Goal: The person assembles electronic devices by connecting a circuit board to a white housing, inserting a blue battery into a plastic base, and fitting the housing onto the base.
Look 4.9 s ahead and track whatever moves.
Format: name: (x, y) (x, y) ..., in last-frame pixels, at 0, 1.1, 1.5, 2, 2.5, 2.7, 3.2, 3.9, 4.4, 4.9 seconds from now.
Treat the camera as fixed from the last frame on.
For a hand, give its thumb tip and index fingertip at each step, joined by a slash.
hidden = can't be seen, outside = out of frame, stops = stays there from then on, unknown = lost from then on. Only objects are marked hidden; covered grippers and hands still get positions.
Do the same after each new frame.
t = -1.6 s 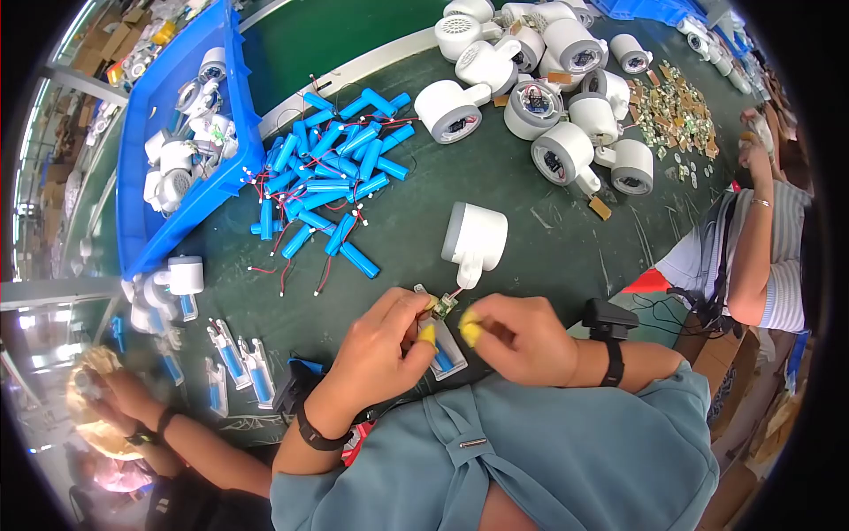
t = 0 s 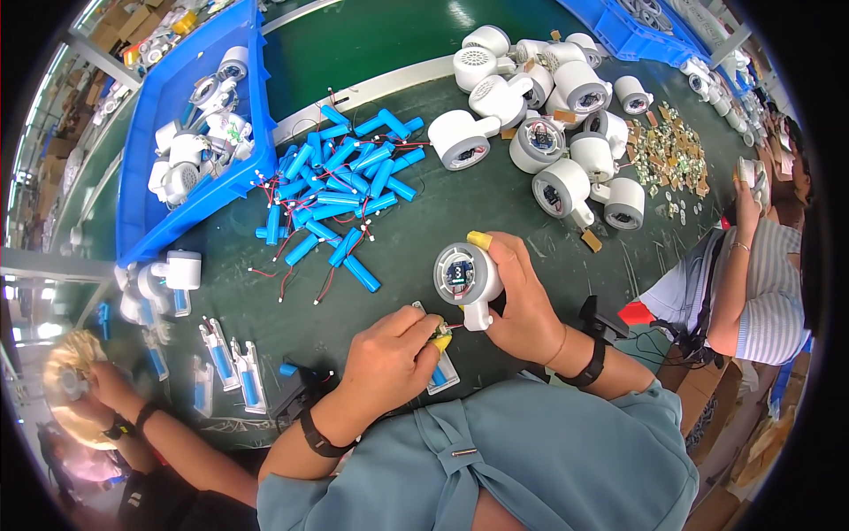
white fan housing with circuit board: (467, 276) (464, 277) (367, 339) (160, 274) (92, 242) (92, 242) (92, 242) (92, 242) (92, 242) hidden
white plastic base with blue battery: (439, 369) (439, 370) (327, 393) (98, 235) (100, 227) (101, 224) (104, 216) (104, 216) (104, 216) hidden
white fan housing with circuit board: (459, 139) (459, 139) (459, 139) (459, 139) (459, 139) (459, 139) (442, 147) (447, 175) (444, 213) (443, 221)
white plastic base with blue battery: (219, 354) (219, 354) (219, 354) (219, 354) (219, 354) (211, 350) (352, 385) (327, 346) (358, 335) (360, 324)
left hand: (433, 342)/(437, 323) (428, 345)/(433, 322) (293, 370)/(290, 330) (81, 231)/(81, 225) (209, 324)/(213, 317) (184, 336)/(187, 324) (352, 394)/(366, 377) (353, 364)/(367, 344) (371, 346)/(377, 332) (400, 334)/(401, 315)
right hand: (478, 304)/(477, 239) (473, 309)/(474, 240) (451, 363)/(426, 300) (449, 335)/(427, 316) (446, 329)/(429, 316) (468, 291)/(457, 268) (476, 163)/(476, 141) (490, 210)/(472, 214) (452, 291)/(436, 276) (450, 306)/(430, 303)

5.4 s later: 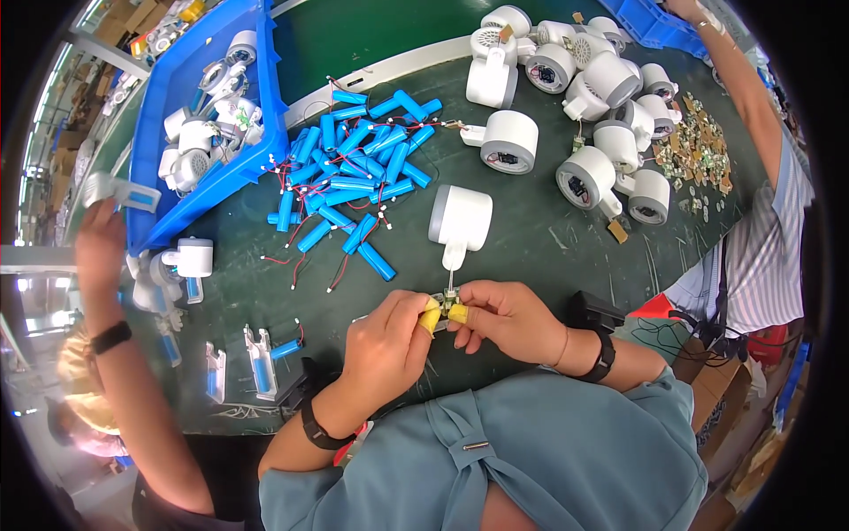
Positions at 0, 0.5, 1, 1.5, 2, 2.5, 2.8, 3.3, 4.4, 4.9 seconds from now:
white fan housing with circuit board: (460, 219) (458, 230) (456, 228) (462, 252) (461, 244) (466, 242) (466, 242) (457, 241) (449, 263) (437, 266)
white plastic base with blue battery: hidden hidden hidden hidden (376, 342) (376, 342) (376, 342) (389, 316) (383, 316) (369, 326)
left hand: (419, 320)/(423, 301) (419, 320)/(425, 302) (419, 319)/(424, 302) (435, 322)/(442, 313) (448, 311)/(445, 307) (456, 316)/(456, 295) (334, 312)/(262, 261) (384, 344)/(366, 314) (434, 325)/(425, 287) (424, 333)/(424, 298)
right hand: (461, 310)/(446, 312) (460, 318)/(449, 320) (459, 318)/(447, 314) (469, 316)/(472, 320) (470, 295)/(479, 305) (472, 297)/(478, 307) (464, 303)/(466, 309) (463, 325)/(451, 307) (461, 285)/(464, 217) (452, 292)/(451, 225)

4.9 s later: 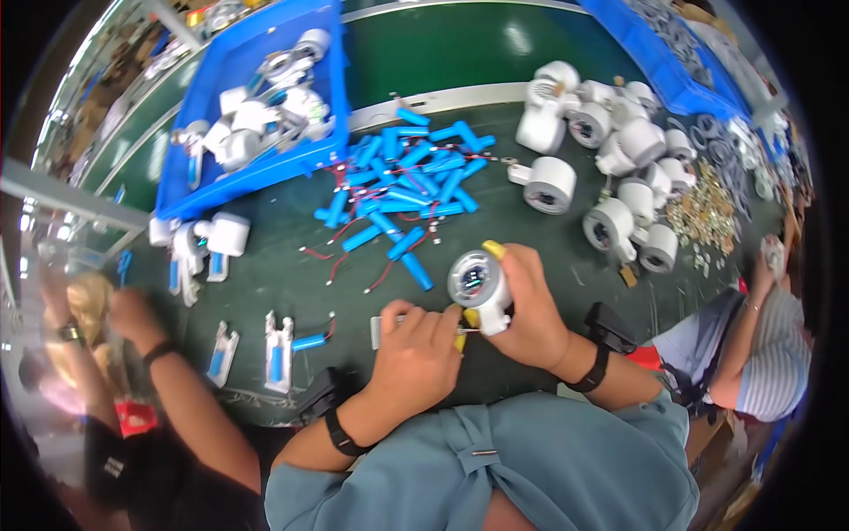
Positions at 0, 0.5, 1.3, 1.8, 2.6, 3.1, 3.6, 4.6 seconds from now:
white fan housing with circuit board: (479, 283) (488, 282) (487, 283) (486, 284) (486, 285) (486, 285) (486, 286) (148, 159)
left hand: (452, 345)/(460, 311) (451, 345)/(459, 312) (452, 347)/(461, 312) (451, 344)/(461, 312) (447, 349)/(462, 327) (451, 351)/(459, 330) unknown
right hand: (482, 311)/(496, 249) (481, 319)/(496, 249) (479, 317)/(495, 249) (479, 317)/(495, 250) (482, 313)/(496, 251) (481, 314)/(496, 251) (479, 317)/(496, 250) (478, 327)/(463, 287)

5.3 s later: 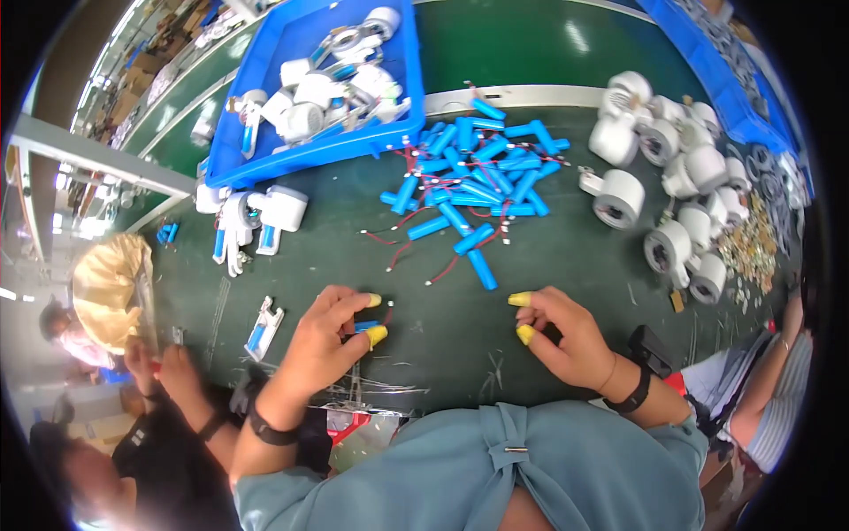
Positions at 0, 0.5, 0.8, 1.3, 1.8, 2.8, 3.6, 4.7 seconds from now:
white fan housing with circuit board: (618, 198) (618, 198) (618, 198) (590, 233) (569, 268) (566, 277) (569, 273) (562, 273)
white plastic base with blue battery: (325, 333) (326, 332) (336, 338) (341, 341) (461, 353) hidden (444, 330) hidden
left hand: (366, 333)/(371, 303) (310, 313)/(301, 291) (315, 325)/(314, 311) (328, 322)/(330, 306) (445, 366)/(467, 353) (496, 332)/(509, 321) (510, 351)/(515, 317) (485, 331)/(499, 306)
right hand: (534, 333)/(519, 302) (588, 265)/(594, 230) (575, 175)/(563, 169) (576, 301)/(565, 294) (538, 336)/(522, 335) (534, 344)/(527, 338) (544, 355)/(546, 334) (548, 307)/(584, 253)

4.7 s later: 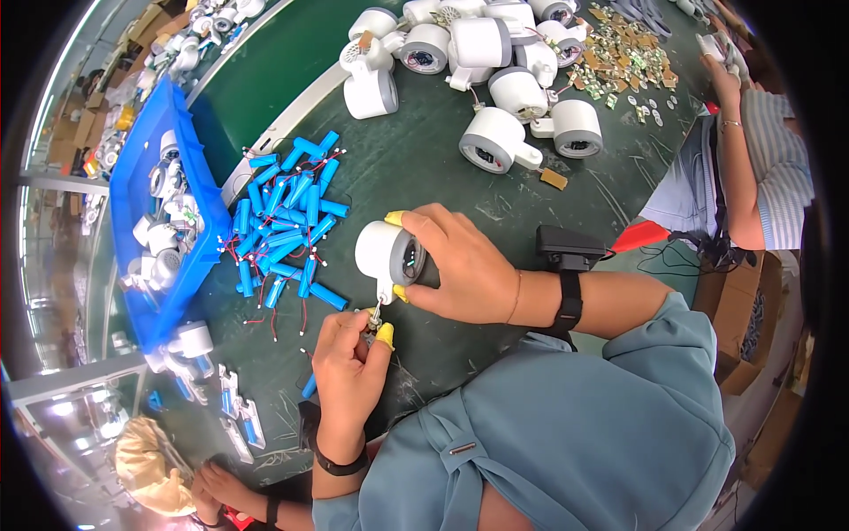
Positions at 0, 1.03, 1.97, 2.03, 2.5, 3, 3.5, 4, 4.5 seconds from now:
white fan housing with circuit board: (390, 254) (369, 281) (363, 287) (364, 287) (365, 285) (365, 285) (366, 285) (193, 309) (139, 266)
white plastic base with blue battery: hidden (394, 365) (376, 369) (376, 369) (381, 365) (381, 366) (382, 364) hidden hidden
white fan housing with circuit board: (370, 93) (370, 93) (370, 93) (370, 93) (370, 93) (370, 93) (370, 93) (370, 93) (390, 82)
left hand: (378, 339)/(370, 314) (393, 377)/(393, 346) (372, 383)/(368, 352) (372, 382)/(368, 352) (375, 377)/(372, 350) (376, 378)/(371, 349) (376, 377)/(371, 348) (137, 296)/(161, 315) (159, 313)/(158, 298)
right hand: (412, 285)/(400, 219) (398, 319)/(364, 237) (384, 323)/(358, 245) (385, 323)/(358, 245) (385, 320)/(360, 241) (385, 321)/(360, 243) (386, 321)/(360, 243) (384, 216)/(378, 158) (393, 48)/(361, 42)

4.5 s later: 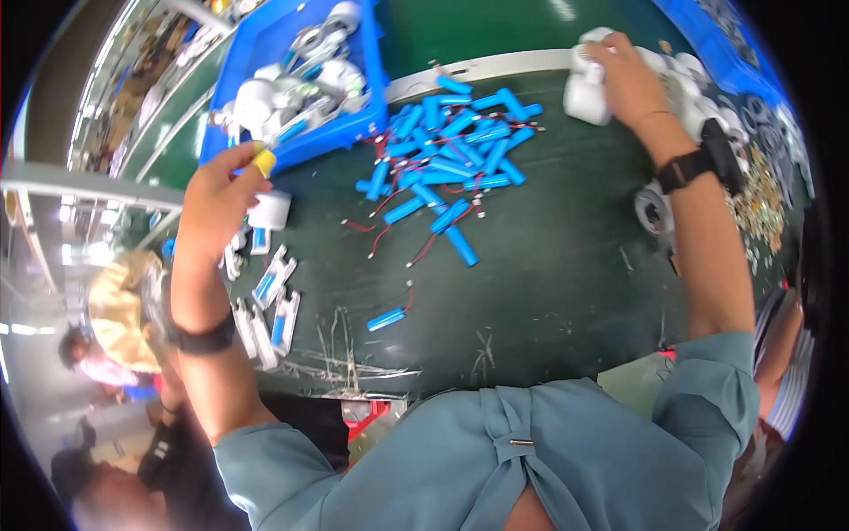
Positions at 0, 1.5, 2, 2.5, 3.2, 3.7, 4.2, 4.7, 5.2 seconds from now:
white fan housing with circuit board: (588, 97) (551, 210) (544, 225) (543, 231) (537, 237) (540, 232) (535, 232) (534, 230) (554, 257)
white plastic base with blue battery: (284, 323) (383, 351) (496, 297) (441, 293) (441, 307) (441, 297) (488, 316) (488, 315) hidden
left hand: (252, 165)/(255, 150) (391, 363)/(405, 356) (483, 313)/(497, 300) (490, 318)/(500, 305) (492, 327)/(497, 308) (483, 319)/(492, 297) (477, 306)/(482, 283) (474, 301)/(479, 283) (505, 338)/(513, 314)
right hand: (609, 73)/(585, 50) (537, 294)/(515, 285) (524, 309)/(507, 312) (525, 318)/(510, 319) (519, 323)/(521, 317) (512, 317)/(513, 311) (533, 279)/(571, 214) (524, 269)/(560, 214) (543, 286)/(578, 217)

